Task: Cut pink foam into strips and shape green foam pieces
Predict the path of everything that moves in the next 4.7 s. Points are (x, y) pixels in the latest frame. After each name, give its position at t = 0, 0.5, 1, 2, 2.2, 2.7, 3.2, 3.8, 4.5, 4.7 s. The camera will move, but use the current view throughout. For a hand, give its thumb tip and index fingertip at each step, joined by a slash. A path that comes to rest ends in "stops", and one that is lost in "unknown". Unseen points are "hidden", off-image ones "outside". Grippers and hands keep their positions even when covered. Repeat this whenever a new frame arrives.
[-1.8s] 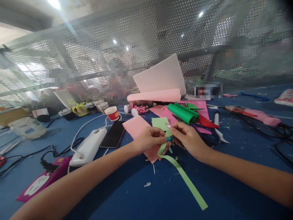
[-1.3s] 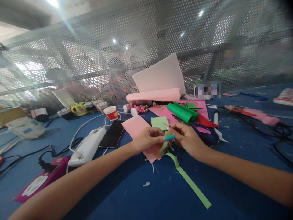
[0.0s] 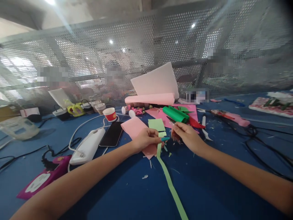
light green strip: (166, 172) (157, 172) (157, 173) (159, 170) (160, 170) (169, 169) (166, 161) (170, 149) (166, 145) (164, 145)
left hand: (165, 139)/(159, 140) (168, 145)/(163, 145) (169, 146)/(163, 147) (171, 141)/(164, 138) (171, 141)/(163, 136) (173, 139)/(168, 143) (168, 134)/(164, 140) (160, 124)/(156, 132) (160, 131)/(156, 137) (162, 133)/(157, 139)
right hand: (172, 125)/(174, 135) (165, 133)/(169, 141) (165, 133)/(169, 142) (169, 128)/(170, 137) (168, 130)/(168, 138) (169, 129)/(174, 139) (168, 132)/(169, 140) (163, 134)/(164, 137) (160, 136)/(162, 138) (160, 137)/(162, 138)

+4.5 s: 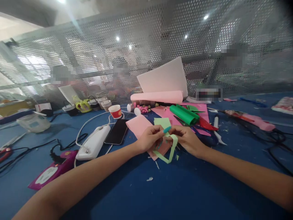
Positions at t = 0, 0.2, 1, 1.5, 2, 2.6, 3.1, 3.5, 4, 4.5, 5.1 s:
light green strip: (174, 147) (171, 146) (160, 135) (157, 136) (156, 136) (158, 137) (157, 137) (159, 138) (161, 138) (154, 136) (159, 143)
left hand: (168, 131)/(162, 137) (170, 133)/(164, 139) (166, 135)/(168, 132) (169, 133)/(167, 137) (168, 129)/(167, 134) (169, 133)/(168, 138) (170, 132)/(168, 138) (170, 132)/(169, 138) (170, 133)/(169, 139) (166, 129)/(169, 136) (170, 132)/(167, 138)
right hand: (167, 136)/(169, 139) (167, 137)/(169, 138) (167, 133)/(171, 139) (167, 132)/(169, 139) (169, 131)/(171, 139) (168, 136)/(172, 138) (168, 140)/(172, 139) (170, 134)/(172, 142) (171, 131)/(173, 141) (170, 132)/(172, 140) (172, 131)/(173, 140)

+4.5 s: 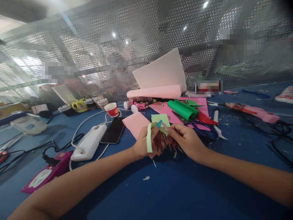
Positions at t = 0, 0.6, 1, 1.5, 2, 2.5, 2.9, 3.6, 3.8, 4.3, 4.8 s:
light green strip: (149, 134) (154, 141) (154, 141) (153, 143) (154, 144) (152, 146) (150, 153) (162, 146) (161, 145) (161, 148) (157, 146)
left hand: (161, 126)/(165, 134) (165, 130)/(162, 135) (166, 131)/(164, 135) (163, 129)/(162, 137) (163, 129)/(162, 137) (166, 134)/(164, 138) (168, 134)/(166, 138) (168, 131)/(162, 136) (170, 133)/(160, 136) (169, 133)/(163, 137) (166, 129)/(163, 137)
right hand: (165, 130)/(169, 138) (167, 128)/(169, 138) (165, 130)/(169, 138) (164, 132)/(167, 139) (164, 131)/(166, 138) (164, 134)/(169, 139) (163, 135)/(172, 141) (170, 130)/(170, 138) (166, 139)/(167, 134) (169, 139)/(171, 139) (167, 131)/(172, 142)

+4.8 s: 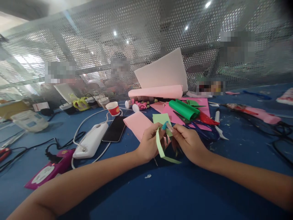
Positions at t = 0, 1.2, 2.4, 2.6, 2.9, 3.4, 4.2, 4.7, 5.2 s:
light green strip: (159, 144) (164, 147) (159, 147) (175, 150) (169, 137) (159, 123) (168, 130) (168, 133) (170, 133)
left hand: (169, 128)/(165, 136) (171, 133)/(166, 136) (170, 131)/(169, 136) (168, 130)/(167, 136) (165, 126)/(165, 136) (147, 120)/(141, 106) (167, 127)/(165, 135) (168, 130)/(164, 137) (171, 132)/(166, 138)
right hand: (170, 130)/(174, 141) (171, 139)/(176, 141) (171, 132)/(175, 141) (172, 132)/(176, 140) (171, 132)/(176, 141) (171, 125)/(175, 137) (169, 128)/(169, 136) (167, 128)/(168, 141) (167, 131)/(171, 142)

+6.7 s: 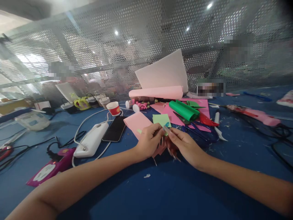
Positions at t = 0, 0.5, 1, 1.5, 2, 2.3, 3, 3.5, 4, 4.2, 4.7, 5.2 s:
light green strip: (165, 131) (167, 131) (168, 131) (169, 134) (168, 134) (168, 135) (171, 142) (171, 141) (172, 140) (172, 139) (173, 141) (173, 142)
left hand: (164, 128)/(162, 137) (166, 128)/(165, 137) (167, 129)/(165, 136) (169, 133)/(165, 133) (169, 132)/(165, 139) (172, 134)/(164, 141) (172, 137)/(167, 144) (175, 141)/(167, 146) (175, 144)/(168, 145) (175, 142)/(168, 143) (176, 146)/(168, 147) (176, 146)/(167, 147)
right hand: (167, 131)/(167, 140) (168, 128)/(170, 138) (169, 128)/(170, 139) (169, 133)/(170, 141) (169, 130)/(170, 144) (169, 128)/(170, 143) (174, 150)/(171, 140) (170, 147)/(174, 148) (178, 151)/(175, 145) (182, 133)/(179, 143) (175, 150)/(173, 148) (181, 133)/(175, 147)

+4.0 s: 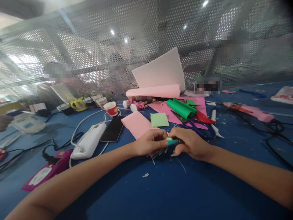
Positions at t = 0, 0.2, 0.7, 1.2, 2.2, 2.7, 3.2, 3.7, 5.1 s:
light green strip: (169, 139) (169, 137) (170, 140) (171, 140) (172, 145) (171, 144) (169, 135) stops
left hand: (172, 142)/(166, 144) (172, 141)/(165, 142) (173, 145)/(165, 146) (173, 145)/(164, 146) (173, 150)/(166, 149) (174, 150)/(167, 148) (171, 139)/(164, 140) (172, 139)/(163, 139) (170, 136)/(164, 140)
right hand: (175, 150)/(173, 144) (179, 131)/(176, 142) (173, 149)/(170, 147) (178, 132)/(173, 145) (166, 141)/(174, 146) (165, 142)/(174, 146) (167, 128)/(170, 140) (167, 129)/(171, 137) (169, 129)/(172, 140)

